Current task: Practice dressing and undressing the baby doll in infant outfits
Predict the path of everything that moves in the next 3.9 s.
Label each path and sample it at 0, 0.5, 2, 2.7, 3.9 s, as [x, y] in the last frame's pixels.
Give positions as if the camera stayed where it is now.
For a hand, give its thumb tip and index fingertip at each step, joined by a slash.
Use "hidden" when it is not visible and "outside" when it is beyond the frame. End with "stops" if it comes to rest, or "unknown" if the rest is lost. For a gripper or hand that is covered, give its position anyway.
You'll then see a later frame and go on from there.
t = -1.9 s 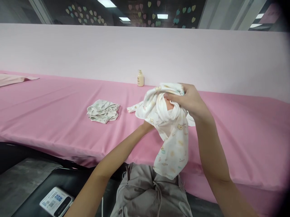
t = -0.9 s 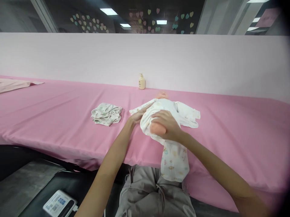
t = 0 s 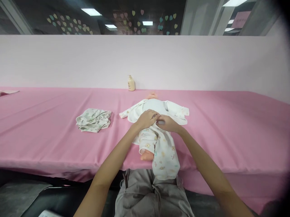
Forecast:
white printed baby pants: [159, 142] [158, 141] [155, 135] [153, 131] [152, 131]
left hand: [158, 116]/[160, 118] [157, 122]/[154, 124] [155, 114]/[158, 115] [156, 118]/[156, 117] [153, 113]/[154, 112]
right hand: [157, 124]/[155, 125] [158, 119]/[159, 118] [157, 119]/[155, 116] [158, 119]/[155, 115] [154, 125]/[152, 116]

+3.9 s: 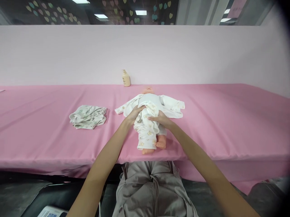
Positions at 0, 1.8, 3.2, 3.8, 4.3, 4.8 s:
baby doll: [151, 115] [151, 115] [153, 111] stops
right hand: [149, 118]/[147, 110] [157, 113]/[154, 113] [160, 109]/[170, 100] [156, 111]/[154, 108] [157, 113]/[154, 111] [157, 112]/[156, 107]

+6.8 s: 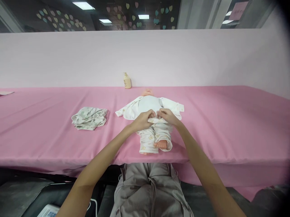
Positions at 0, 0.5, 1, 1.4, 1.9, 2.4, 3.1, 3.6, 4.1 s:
white printed baby pants: [154, 132] [154, 130] [154, 129] [154, 130] [152, 129] [152, 126] [153, 125] stops
left hand: [153, 122]/[155, 118] [152, 114]/[153, 116] [144, 114]/[142, 117] [148, 111]/[147, 113] [142, 117]/[136, 121] [140, 109]/[141, 109] [141, 106]/[141, 113] [137, 104]/[144, 105] [139, 104]/[138, 109]
right hand: [158, 112]/[160, 118] [157, 117]/[159, 118] [161, 115]/[164, 117] [156, 114]/[157, 113] [156, 113]/[164, 115] [157, 107]/[158, 108] [158, 105]/[159, 110] unknown

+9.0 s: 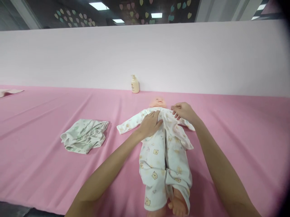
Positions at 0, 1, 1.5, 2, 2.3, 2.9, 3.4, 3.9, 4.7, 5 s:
left hand: [162, 120]/[162, 113] [158, 107]/[160, 106] [157, 109]/[159, 106] [158, 108]/[159, 105] [156, 110]/[157, 107] [156, 109]/[154, 109] [157, 113]/[159, 117] [157, 116]/[159, 117] [158, 116]/[160, 115] [159, 116]/[159, 114]
right hand: [170, 108]/[171, 113] [162, 109]/[165, 112] [161, 111]/[162, 112] [161, 111]/[161, 113] [160, 110]/[160, 112] [160, 109]/[164, 110] [161, 110]/[167, 114] [166, 116]/[167, 119] [162, 115]/[163, 118] [165, 116]/[163, 120]

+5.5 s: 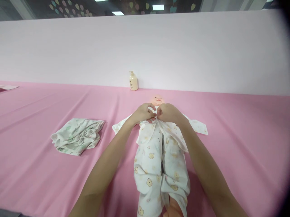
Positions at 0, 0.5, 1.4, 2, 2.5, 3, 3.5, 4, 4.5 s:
left hand: [157, 116]/[156, 111] [155, 124]/[153, 126] [159, 125]/[159, 125] [159, 123]/[158, 120] [157, 120]/[157, 116] [157, 123]/[158, 116] [154, 125]/[157, 118] [152, 126]/[153, 124] [152, 131]/[140, 129]
right hand: [161, 117]/[160, 119] [160, 125]/[170, 126] [167, 128]/[169, 130] [163, 123]/[161, 125] [159, 125]/[160, 127] [162, 125]/[163, 128] [162, 127]/[161, 128] [157, 124]/[159, 125] [163, 133]/[166, 135]

